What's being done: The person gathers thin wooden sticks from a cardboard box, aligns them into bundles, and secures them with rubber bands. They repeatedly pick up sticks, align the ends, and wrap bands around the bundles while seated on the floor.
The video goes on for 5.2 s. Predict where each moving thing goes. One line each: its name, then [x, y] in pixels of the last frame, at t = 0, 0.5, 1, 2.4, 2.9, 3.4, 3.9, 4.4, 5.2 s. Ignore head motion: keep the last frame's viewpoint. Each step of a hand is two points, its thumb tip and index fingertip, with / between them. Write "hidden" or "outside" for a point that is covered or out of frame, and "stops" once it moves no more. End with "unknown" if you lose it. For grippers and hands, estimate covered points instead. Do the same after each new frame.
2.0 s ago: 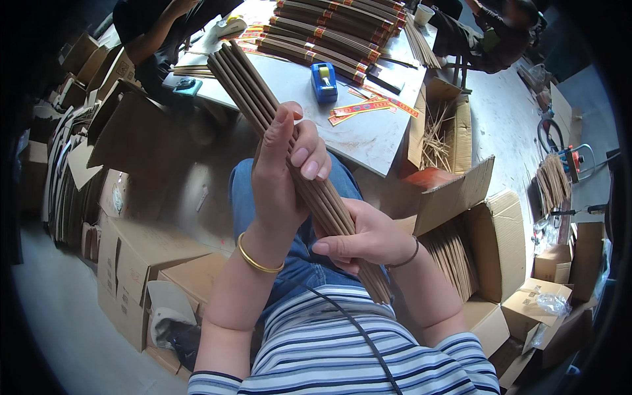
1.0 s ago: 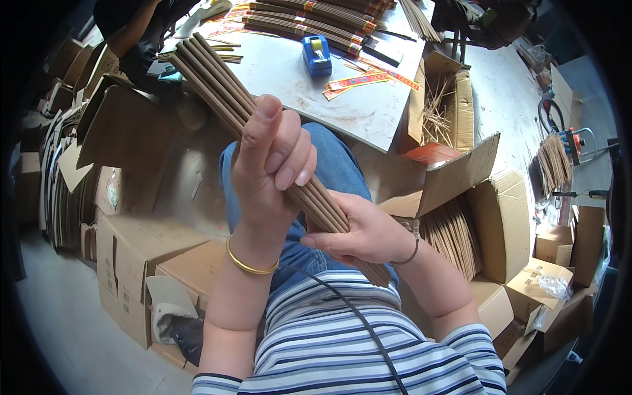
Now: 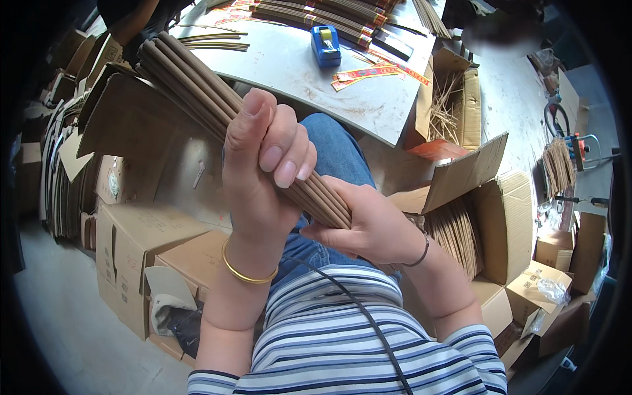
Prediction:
thick bundle of brown sticks: [272, 158] [275, 164] [282, 156] [308, 190] [322, 198] [359, 183] [319, 152] [358, 37] [367, 49]
small bunch of brown sticks: hidden hidden hidden hidden hidden [482, 184] [329, 141] hidden hidden
left hand: [243, 86]/[255, 132] [246, 100]/[254, 142] [262, 89]/[282, 130] [265, 111]/[265, 135] [287, 115]/[288, 138] [342, 125]/[344, 144] [304, 114]/[313, 108] [423, 36]/[412, 4] [448, 51]/[431, 33]
right hand: [311, 234]/[319, 209] [311, 249]/[320, 233] [306, 235]/[321, 222] [465, 238]/[462, 242] [454, 248]/[459, 248] [478, 220]/[469, 217] [342, 198]/[347, 165] [347, 76]/[362, 64] [347, 88]/[354, 77]

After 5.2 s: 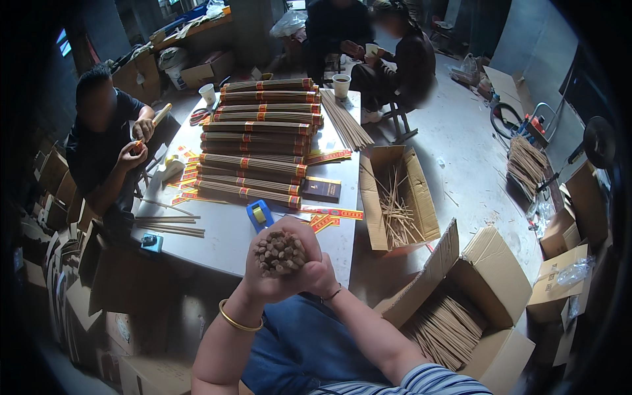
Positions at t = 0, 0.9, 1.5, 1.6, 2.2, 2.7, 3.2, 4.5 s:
thick bundle of brown sticks: [281, 255] [258, 357] [222, 375] [223, 389] [220, 372] [220, 367] [224, 394] [221, 378]
left hand: [325, 271]/[310, 252] [194, 327]/[205, 324] [179, 364]/[196, 366] [174, 374]/[189, 375] [184, 361]/[202, 371] [182, 355]/[194, 355] [175, 378]/[187, 378] [176, 363]/[197, 375]
right hand: [286, 272]/[290, 258] outside/[307, 389] outside outside [264, 393]/[269, 381] [266, 378]/[269, 366] outside [267, 393]/[266, 380]

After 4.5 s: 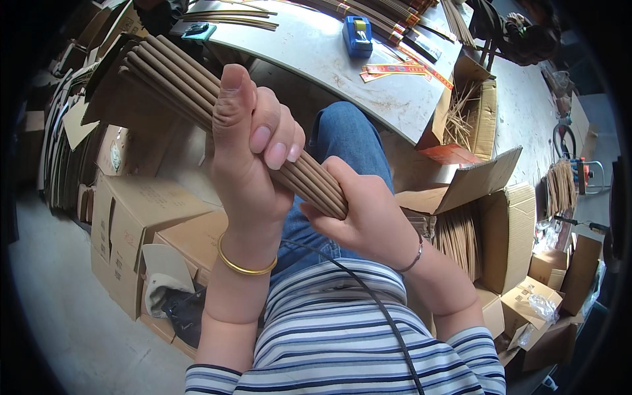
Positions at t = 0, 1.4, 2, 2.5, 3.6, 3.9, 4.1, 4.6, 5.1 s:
thick bundle of brown sticks: [267, 153] [275, 142] [280, 147] [280, 142] [293, 165] [328, 165] [324, 170] [301, 159] [334, 151]
left hand: [218, 77]/[241, 118] [254, 70]/[266, 99] [243, 80]/[258, 116] [255, 66]/[270, 121] [238, 82]/[257, 113] [299, 80]/[300, 119] [249, 56]/[243, 90] [269, 59]/[260, 89] [289, 67]/[290, 99]
right hand: [309, 215]/[318, 192] [310, 199]/[322, 177] [315, 238]/[327, 221] [308, 217]/[323, 200] [315, 243]/[326, 229] [331, 229]/[342, 222] [376, 258]/[383, 247] [441, 252]/[445, 254] [490, 249]/[491, 250]

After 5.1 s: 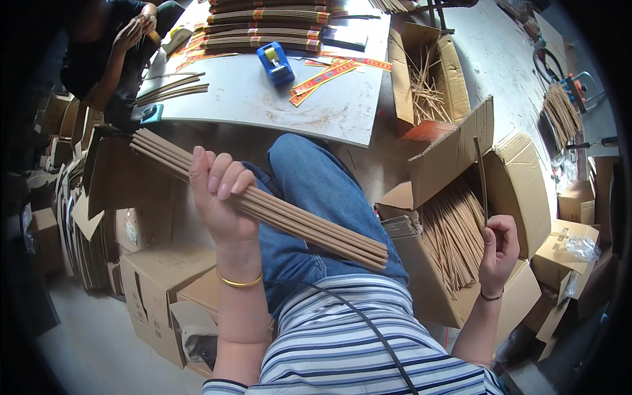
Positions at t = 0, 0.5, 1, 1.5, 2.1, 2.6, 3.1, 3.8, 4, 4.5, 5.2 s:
thick bundle of brown sticks: [257, 203] [208, 214] [214, 213] [208, 210] [226, 218] [213, 216] [213, 230] [209, 226] [206, 241] [208, 247] [201, 238]
left hand: [191, 152]/[201, 179] [166, 183]/[184, 201] [174, 181]/[191, 198] [171, 183]/[190, 195] [192, 180]/[207, 196] [171, 183]/[189, 206] [161, 197]/[177, 215] [161, 187]/[178, 210] [154, 204]/[171, 221] [150, 211]/[165, 227] [147, 207]/[164, 227]
right hand: [482, 230]/[485, 229] [347, 248]/[348, 243] [331, 245]/[335, 241] [316, 248]/[320, 243] [263, 232]/[271, 202] [280, 251]/[286, 227] [271, 290]/[281, 268] [266, 275]/[273, 254] [270, 301]/[277, 288] [273, 302]/[276, 284] [265, 286]/[269, 262]

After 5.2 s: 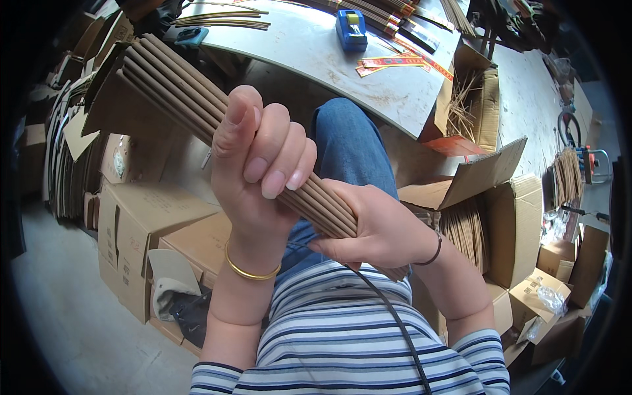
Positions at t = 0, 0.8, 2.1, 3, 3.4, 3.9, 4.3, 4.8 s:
thick bundle of brown sticks: [272, 168] [265, 190] [249, 168] [255, 175] [266, 178] [280, 162] [276, 170] [282, 158]
left hand: [217, 99]/[237, 133] [185, 141]/[212, 162] [199, 112]/[221, 147] [194, 117]/[221, 143] [200, 121]/[217, 145] [236, 79]/[253, 128] [231, 89]/[237, 127] [242, 70]/[256, 126]
right hand: [318, 247]/[328, 220] [326, 280]/[323, 256] [312, 218]/[321, 190] [312, 228]/[317, 204] [308, 261]/[317, 240] [318, 256]/[313, 234] [325, 269]/[328, 253] [316, 247]/[321, 225]

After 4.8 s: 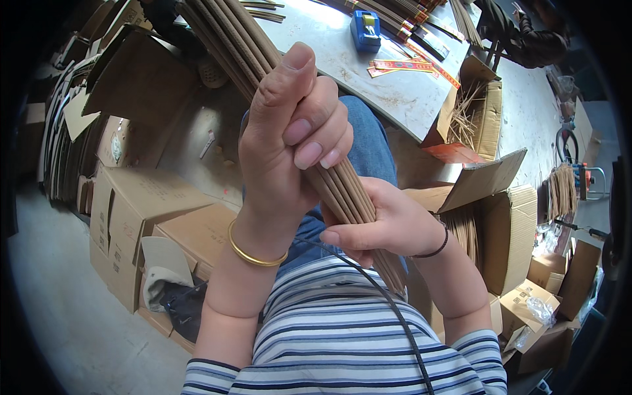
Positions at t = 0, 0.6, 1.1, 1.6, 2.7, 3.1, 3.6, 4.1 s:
thick bundle of brown sticks: [306, 143] [305, 136] [309, 152] [308, 131] [443, 24] [475, 1] [432, 22] [477, 13]
left hand: [283, 48]/[289, 107] [301, 45]/[307, 87] [267, 51]/[277, 103] [266, 33]/[278, 67] [498, 39]/[481, 44] unknown
right hand: [329, 238]/[333, 216] [327, 210]/[339, 187] [338, 252]/[343, 232] [337, 235]/[344, 220] [402, 51]/[410, 62] [420, 69]/[424, 74] [395, 58]/[398, 54] [423, 55]/[418, 39]

